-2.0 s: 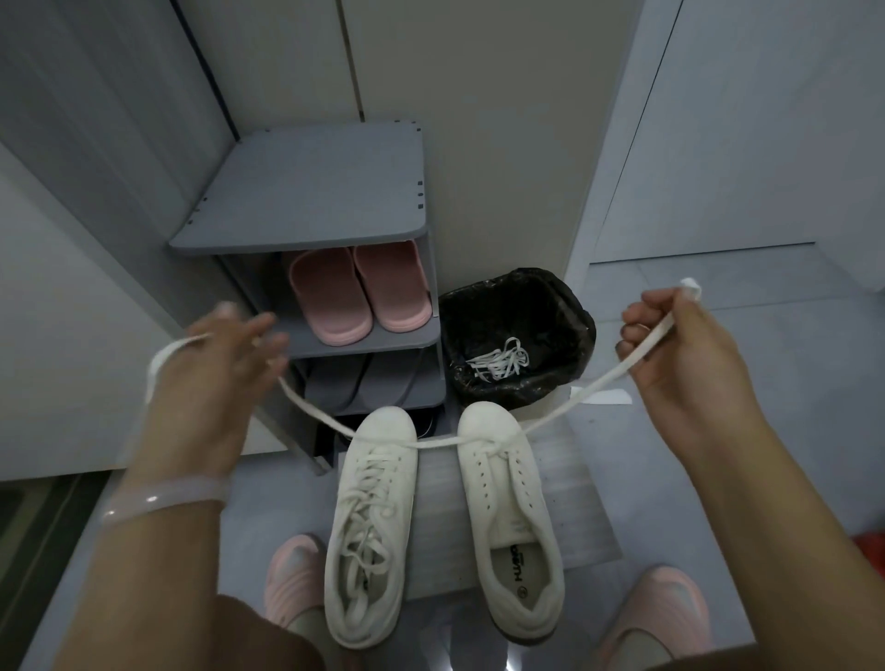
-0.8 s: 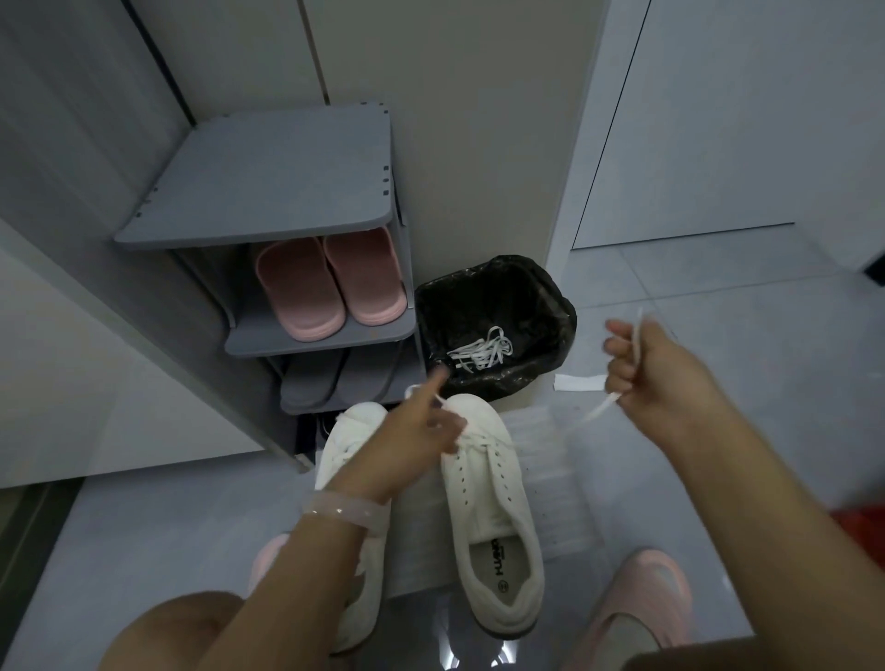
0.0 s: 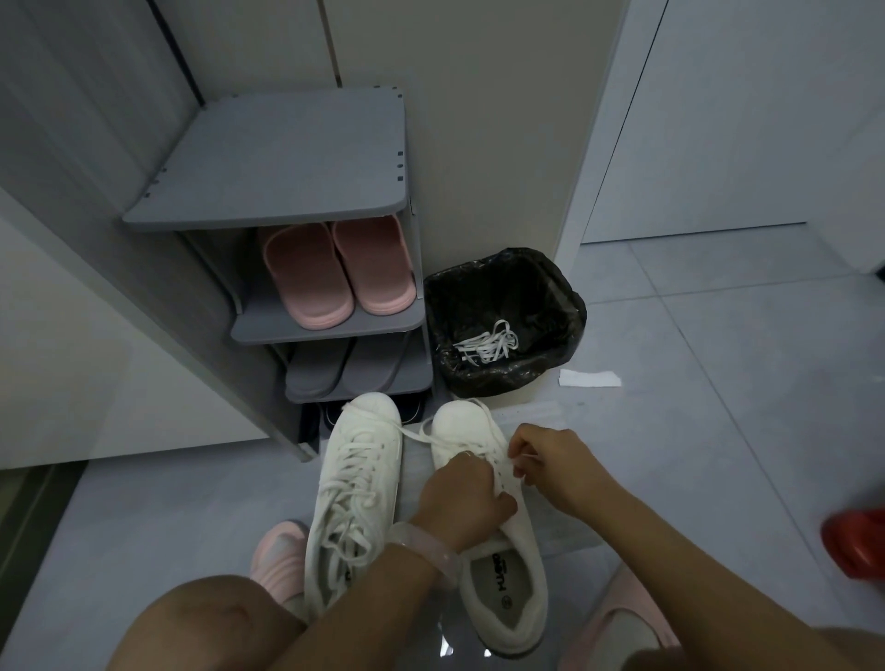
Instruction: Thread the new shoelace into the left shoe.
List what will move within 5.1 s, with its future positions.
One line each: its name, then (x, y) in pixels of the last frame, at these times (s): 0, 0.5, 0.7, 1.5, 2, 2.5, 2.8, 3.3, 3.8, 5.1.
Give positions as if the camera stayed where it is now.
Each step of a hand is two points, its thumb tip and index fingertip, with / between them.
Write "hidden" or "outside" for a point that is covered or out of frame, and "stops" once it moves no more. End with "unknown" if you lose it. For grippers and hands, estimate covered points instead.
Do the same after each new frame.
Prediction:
white sneaker: (498, 528) (488, 531) (487, 530) (486, 529) (484, 528) (485, 527) (484, 517) (482, 531) stops
new white shoelace: (470, 443) (449, 440) (451, 441) (449, 441) (478, 449) (456, 440) (462, 437) (508, 471) (467, 456) (472, 455)
left hand: (509, 488)/(488, 494) (488, 470)/(501, 469) (494, 467)/(504, 460) (490, 462)/(503, 457) (460, 426)/(471, 435) (480, 484)/(458, 459) (485, 479)/(461, 457) (473, 462)/(453, 465) (449, 426)/(446, 449) (482, 468)/(462, 464)
right hand: (525, 454)/(512, 458) (512, 461)/(506, 464) (519, 463)/(519, 471) (502, 459)/(515, 480) (486, 470)/(480, 440) (511, 445)/(514, 475) (494, 407)/(484, 411) (568, 472)/(576, 482) (470, 495)/(477, 423) (476, 490)/(492, 421)

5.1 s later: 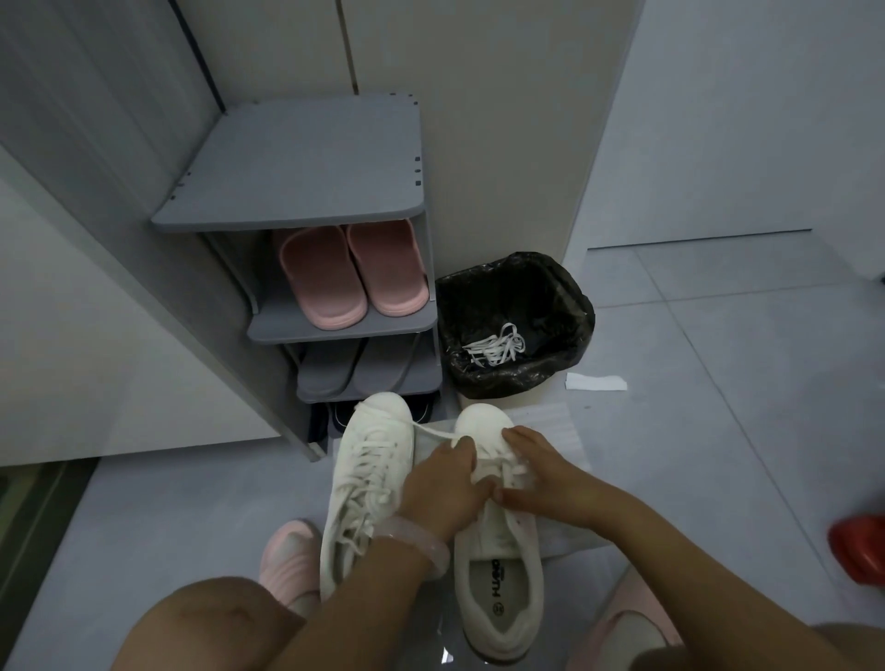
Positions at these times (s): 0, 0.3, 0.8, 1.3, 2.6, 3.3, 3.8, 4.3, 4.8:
new white shoelace: (484, 454) (496, 452) (486, 462) (504, 408) (477, 383) (530, 420) (520, 424) (510, 428) (509, 410)
left hand: (494, 466)/(475, 463) (486, 419)/(477, 445) (478, 461)/(466, 443) (483, 394)/(492, 366) (434, 415)/(450, 424) (468, 489)/(466, 506) (493, 467)/(480, 469) (460, 451)/(485, 447) (452, 459)/(460, 458)
right hand: (489, 488)/(503, 421) (487, 493)/(501, 422) (503, 466)/(499, 457) (493, 416)/(487, 414) (521, 362)/(514, 366) (566, 339)/(559, 337) (554, 348)/(536, 362) (536, 424)/(536, 416) (505, 452)/(488, 455)

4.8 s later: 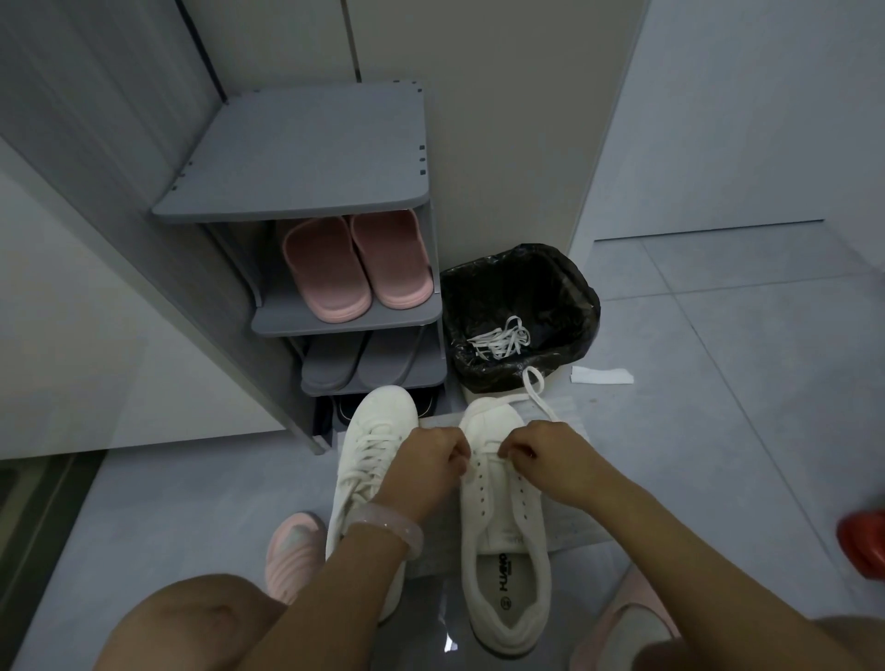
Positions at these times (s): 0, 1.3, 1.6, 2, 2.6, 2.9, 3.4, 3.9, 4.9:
new white shoelace: (514, 404) (521, 402) (521, 429) (523, 445) (525, 430) (524, 445) (503, 455) (501, 456) (524, 445)
left hand: (457, 453)/(465, 452) (489, 464)/(474, 462) (475, 467)/(464, 453) (491, 470)/(470, 470) (474, 465)/(468, 464) (479, 466)/(469, 444) (490, 440)/(499, 444) (489, 440)/(489, 447) (488, 474)/(464, 456)
right hand: (510, 445)/(493, 449) (495, 460)/(488, 465) (580, 399)/(575, 398) (578, 383)/(567, 389) (611, 376)/(609, 382) (542, 420)/(542, 398) (506, 466)/(502, 464) (523, 470)/(528, 470) (572, 409)/(576, 419)

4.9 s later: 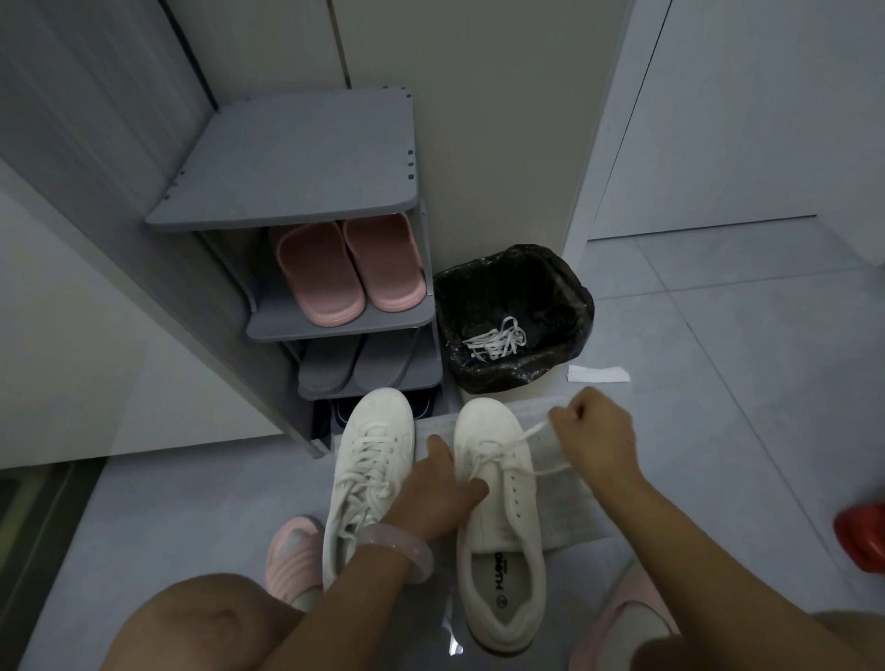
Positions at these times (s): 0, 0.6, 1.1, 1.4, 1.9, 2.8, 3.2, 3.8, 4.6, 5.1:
new white shoelace: (517, 444) (500, 424) (546, 432) (547, 405) (516, 428) (566, 304) (631, 388) (537, 351) (451, 445) (453, 445)
left hand: (483, 473)/(458, 456) (498, 458)/(493, 448) (526, 469)/(522, 458) (505, 405)/(523, 421) (333, 382)/(347, 388) (533, 430)/(537, 443) (536, 467)/(548, 445) (428, 348)/(437, 354) (509, 485)/(518, 489) (519, 479)/(528, 473)
right hand: (564, 407)/(569, 417) (519, 376)/(511, 380) (571, 395)/(556, 395) (675, 345)/(657, 330) (657, 326)/(637, 320) (672, 277)/(655, 265) (858, 218)/(861, 188) (748, 304)/(766, 279) (533, 464)/(524, 457) (528, 460)/(532, 467)

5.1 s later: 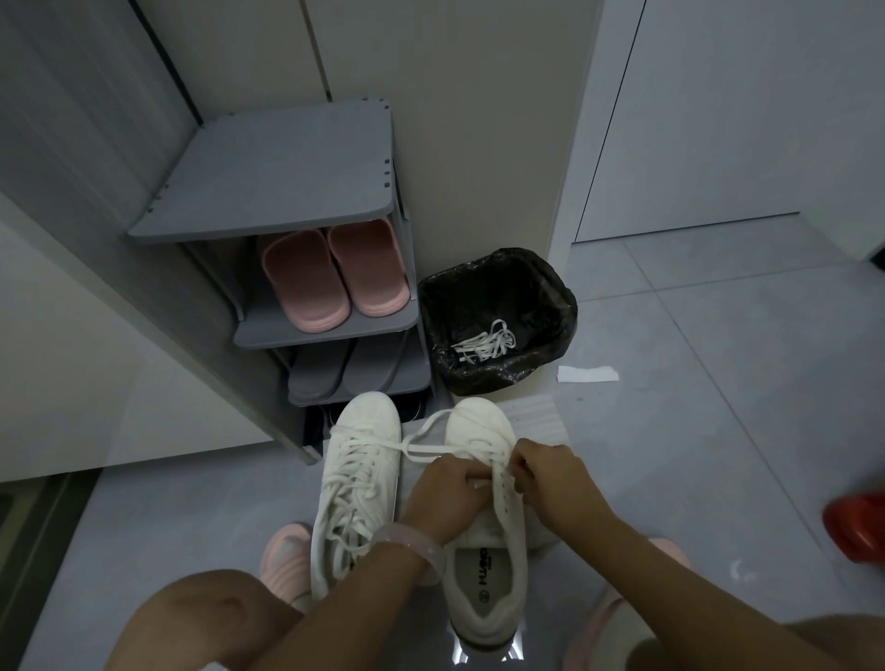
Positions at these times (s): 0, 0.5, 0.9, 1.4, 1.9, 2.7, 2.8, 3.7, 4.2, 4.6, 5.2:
new white shoelace: (437, 445) (435, 445) (437, 452) (451, 431) (472, 457) (455, 461) (452, 463) (498, 450) (495, 447) (473, 457) (443, 453)
left hand: (501, 477)/(511, 471) (469, 461)/(486, 467) (411, 408)/(414, 423) (409, 368)/(415, 396) (468, 460)/(454, 472) (438, 478)/(425, 496) (431, 473)/(418, 488) (486, 445)/(492, 463) (476, 448)/(466, 471) (464, 425)/(459, 453) (423, 384)/(417, 421)
right hand: (510, 458)/(515, 465) (480, 479)/(477, 447) (484, 485)/(488, 422) (480, 482)/(504, 409) (487, 467)/(493, 435) (469, 495)/(485, 496) (471, 482)/(471, 479) (516, 443)/(501, 435) (531, 434)/(515, 430) (473, 494)/(487, 412) (470, 493)/(490, 416)

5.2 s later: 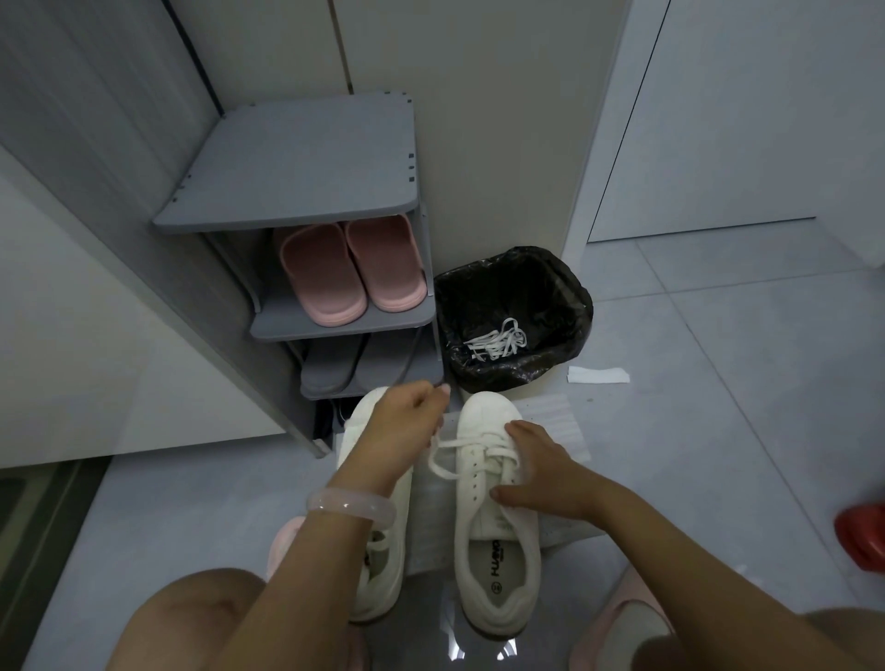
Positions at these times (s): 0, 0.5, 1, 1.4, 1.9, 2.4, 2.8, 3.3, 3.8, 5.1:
new white shoelace: (463, 450) (476, 443) (499, 444) (487, 395) (500, 410) (487, 431) (486, 438) (484, 439) (484, 442) (480, 445)
left hand: (444, 380)/(438, 417) (483, 374)/(492, 394) (459, 459)/(453, 455) (447, 414)/(453, 438) (399, 463)/(401, 489) (441, 437)/(454, 452) (461, 455)/(464, 464) (459, 442)/(455, 452) (468, 457)/(470, 463) (469, 439)/(455, 406)
right hand: (486, 490)/(506, 414) (473, 467)/(469, 435) (537, 410)/(517, 407) (513, 387)/(508, 405) (582, 352)/(562, 339) (521, 422)/(519, 415) (498, 459)/(500, 470) (497, 465)/(471, 463) (495, 467)/(468, 456) (491, 464)/(496, 454)

